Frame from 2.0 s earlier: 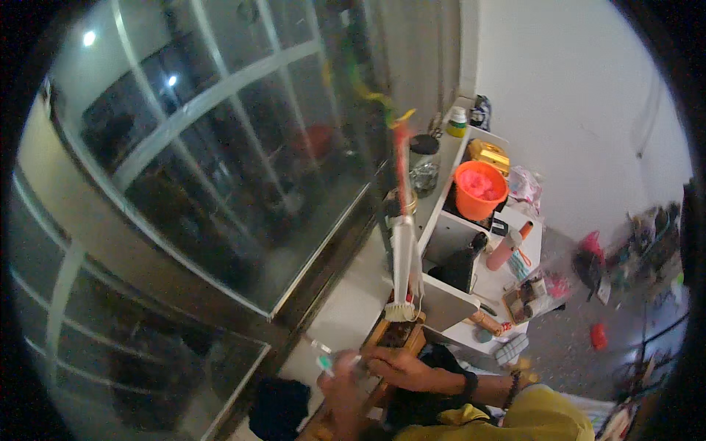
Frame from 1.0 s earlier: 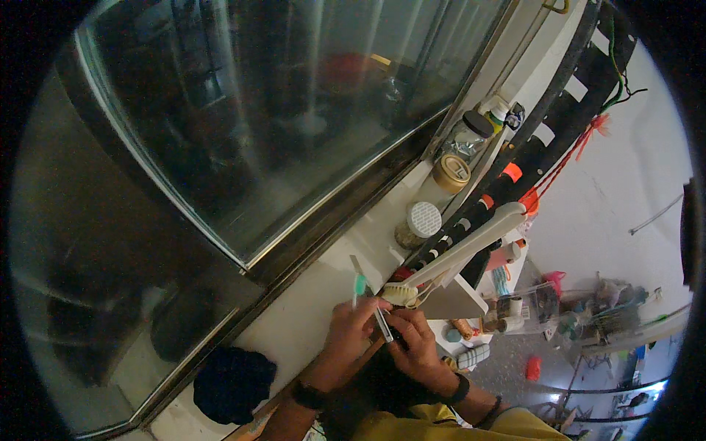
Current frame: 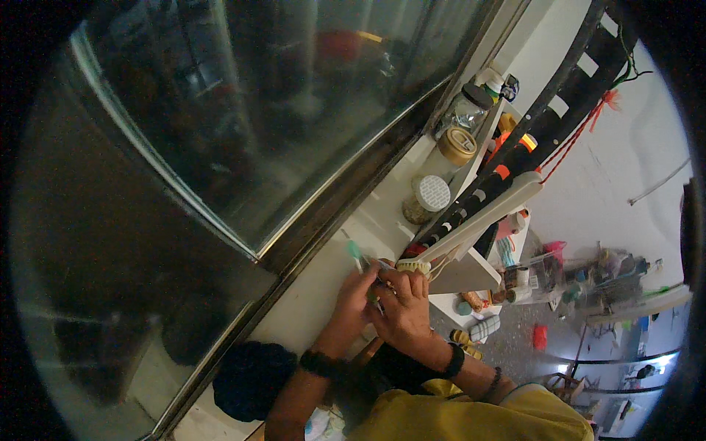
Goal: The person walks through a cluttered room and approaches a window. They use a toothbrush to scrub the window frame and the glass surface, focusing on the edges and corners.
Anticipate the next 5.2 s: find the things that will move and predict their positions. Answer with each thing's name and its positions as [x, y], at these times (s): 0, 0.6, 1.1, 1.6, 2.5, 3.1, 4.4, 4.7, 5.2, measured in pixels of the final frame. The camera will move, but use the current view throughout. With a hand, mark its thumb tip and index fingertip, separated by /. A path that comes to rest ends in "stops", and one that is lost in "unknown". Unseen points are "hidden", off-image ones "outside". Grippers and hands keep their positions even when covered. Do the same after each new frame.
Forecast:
green and white toothbrush: [361, 262] [368, 281] [403, 203] [398, 162] [397, 136] [418, 122] hidden hidden [414, 121]
slim metal knife: [354, 247] [349, 260] [344, 272] [342, 280] hidden hidden [349, 271] [358, 272] [375, 264]
left hand: [379, 274]/[386, 264] [375, 287]/[377, 286] [367, 288]/[365, 289] [362, 292]/[362, 289] [366, 293]/[365, 287] [363, 289]/[364, 286] [360, 289]/[362, 286] [363, 285]/[365, 285] [369, 283]/[371, 283]
right hand: [380, 304]/[381, 287] [392, 303]/[397, 297] [407, 241]/[411, 219] [393, 179]/[405, 164] [387, 148]/[388, 138] [402, 141]/[406, 126] [400, 127]/[407, 121] [395, 130]/[397, 126] [412, 119]/[416, 119]

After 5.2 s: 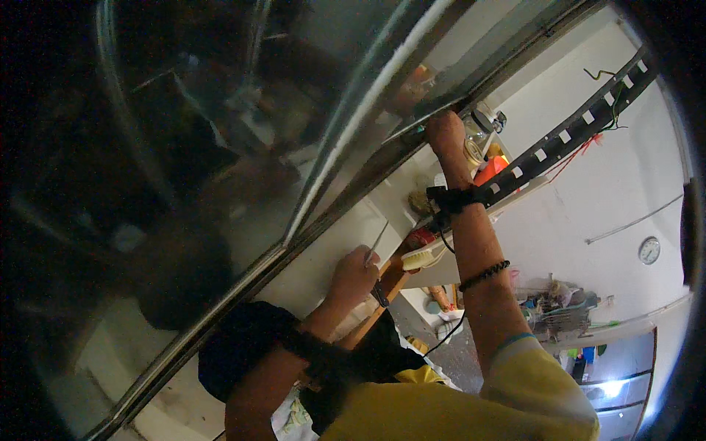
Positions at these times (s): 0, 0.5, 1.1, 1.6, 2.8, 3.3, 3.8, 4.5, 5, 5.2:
green and white toothbrush: [422, 128] [407, 134] [395, 141] [385, 155] [398, 147] [384, 164] [388, 163] [387, 152] [387, 143] [386, 140]
slim metal knife: [375, 244] [376, 243] [380, 246] [378, 248] [387, 248] [381, 250] [378, 255] [385, 258] stops
left hand: [368, 261]/[369, 263] [370, 264]/[368, 262] [375, 263]/[369, 264] [372, 266]/[369, 264] [378, 263]/[371, 264] [375, 265]/[367, 265] [372, 276]/[366, 273] stops
right hand: [421, 125]/[424, 127] [413, 132]/[415, 130] [401, 142]/[404, 140] [402, 165]/[397, 164] [405, 144]/[406, 142] [398, 177]/[395, 170] [395, 182]/[392, 172] [395, 136]/[400, 134] [382, 153]/[385, 150] [393, 149]/[396, 144]

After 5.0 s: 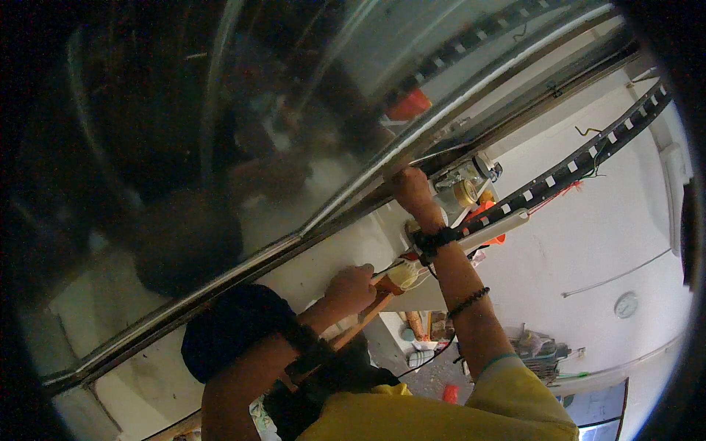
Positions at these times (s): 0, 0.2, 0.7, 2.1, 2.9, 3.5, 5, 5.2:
green and white toothbrush: [407, 171] [408, 168] [402, 192] [409, 184] [386, 201] [402, 195] [393, 200] [400, 193]
slim metal knife: [385, 271] [385, 271] [389, 272] [392, 271] [393, 291] [385, 298] [393, 298] [396, 299]
left hand: [373, 285]/[369, 281] [373, 285]/[368, 279] [374, 286]/[369, 280] [375, 285]/[372, 280] [375, 297]/[374, 286] [366, 301]/[386, 273] [379, 302]/[372, 293] [380, 301]/[374, 290]
right hand: [399, 180]/[401, 178] [411, 178]/[414, 174] [408, 197]/[408, 199] [413, 196]/[412, 192] [391, 225]/[387, 213] [400, 215]/[400, 202] [407, 218]/[405, 208] [404, 212]/[404, 202]

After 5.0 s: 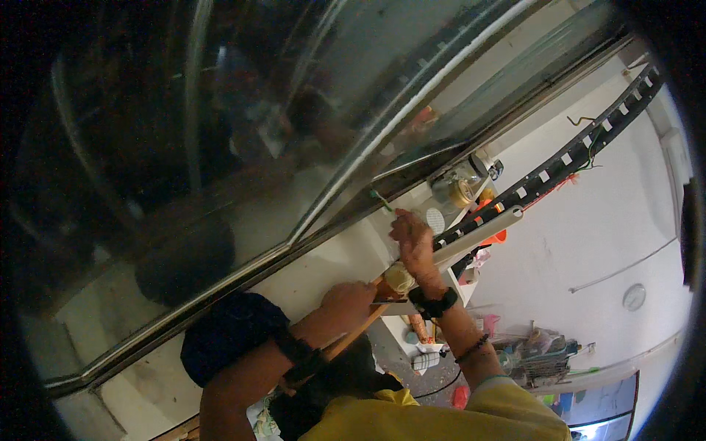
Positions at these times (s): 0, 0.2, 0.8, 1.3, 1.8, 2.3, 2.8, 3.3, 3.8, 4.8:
green and white toothbrush: [385, 204] [392, 197] [400, 183] [390, 179] [391, 180] [383, 190] [377, 205] [375, 208] [394, 185] [378, 196]
right hand: [400, 222]/[398, 212] [396, 216]/[396, 206] [411, 183]/[410, 177] [396, 178]/[402, 179] [399, 175]/[399, 175] [391, 194]/[390, 189] [391, 219]/[390, 216] [395, 221]/[392, 218] [399, 173]/[400, 175] [376, 188]/[380, 191]

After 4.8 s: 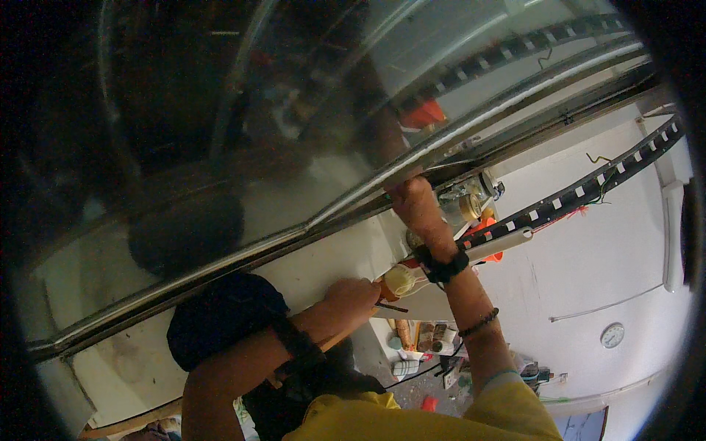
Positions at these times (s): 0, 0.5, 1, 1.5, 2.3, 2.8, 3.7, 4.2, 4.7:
green and white toothbrush: [390, 195] [393, 197] [396, 202] [398, 206] [406, 190] [411, 207] [377, 210] [385, 202] [393, 194]
slim metal knife: [389, 308] [390, 308] [388, 309] [377, 323] [375, 325] [373, 325] [371, 324] [379, 323] [378, 323]
left hand: [373, 310]/[366, 297] [367, 305]/[364, 295] [370, 308]/[365, 295] [357, 316]/[352, 312] [356, 315]/[355, 309] [355, 313]/[359, 307] [354, 316]/[354, 310] [362, 317]/[356, 310] [361, 314]/[355, 310]
right hand: [390, 187]/[393, 190] [400, 193]/[401, 192] [397, 222]/[396, 215] [400, 232]/[400, 220] [397, 206]/[398, 197] [414, 225]/[412, 217] [391, 230]/[390, 222] [416, 184]/[414, 185] [403, 202]/[400, 197]

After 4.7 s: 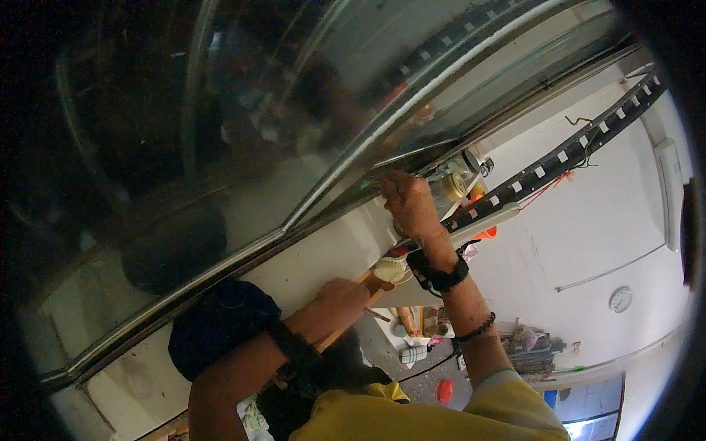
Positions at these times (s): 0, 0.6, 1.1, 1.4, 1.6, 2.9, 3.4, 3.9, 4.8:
green and white toothbrush: [375, 184] [374, 185] [389, 196] [392, 186] [405, 182] hidden hidden hidden hidden
slim metal knife: [376, 314] [376, 316] [375, 317] [375, 317] [371, 318] [361, 317] [374, 315] [368, 312] [380, 314]
left hand: [358, 306]/[352, 303] [362, 309]/[373, 286] [358, 308]/[358, 302] [357, 311]/[357, 305] [353, 310]/[352, 307] [350, 311]/[347, 305] [362, 299]/[362, 292] [360, 300]/[360, 298] [363, 305]/[361, 302]
right hand: [386, 191]/[382, 186] [375, 211]/[373, 203] [400, 216]/[397, 204] [397, 204]/[398, 196] [405, 197]/[407, 189] [412, 160]/[414, 163] [423, 153]/[429, 157] [409, 161]/[413, 160] [410, 165]/[413, 166]

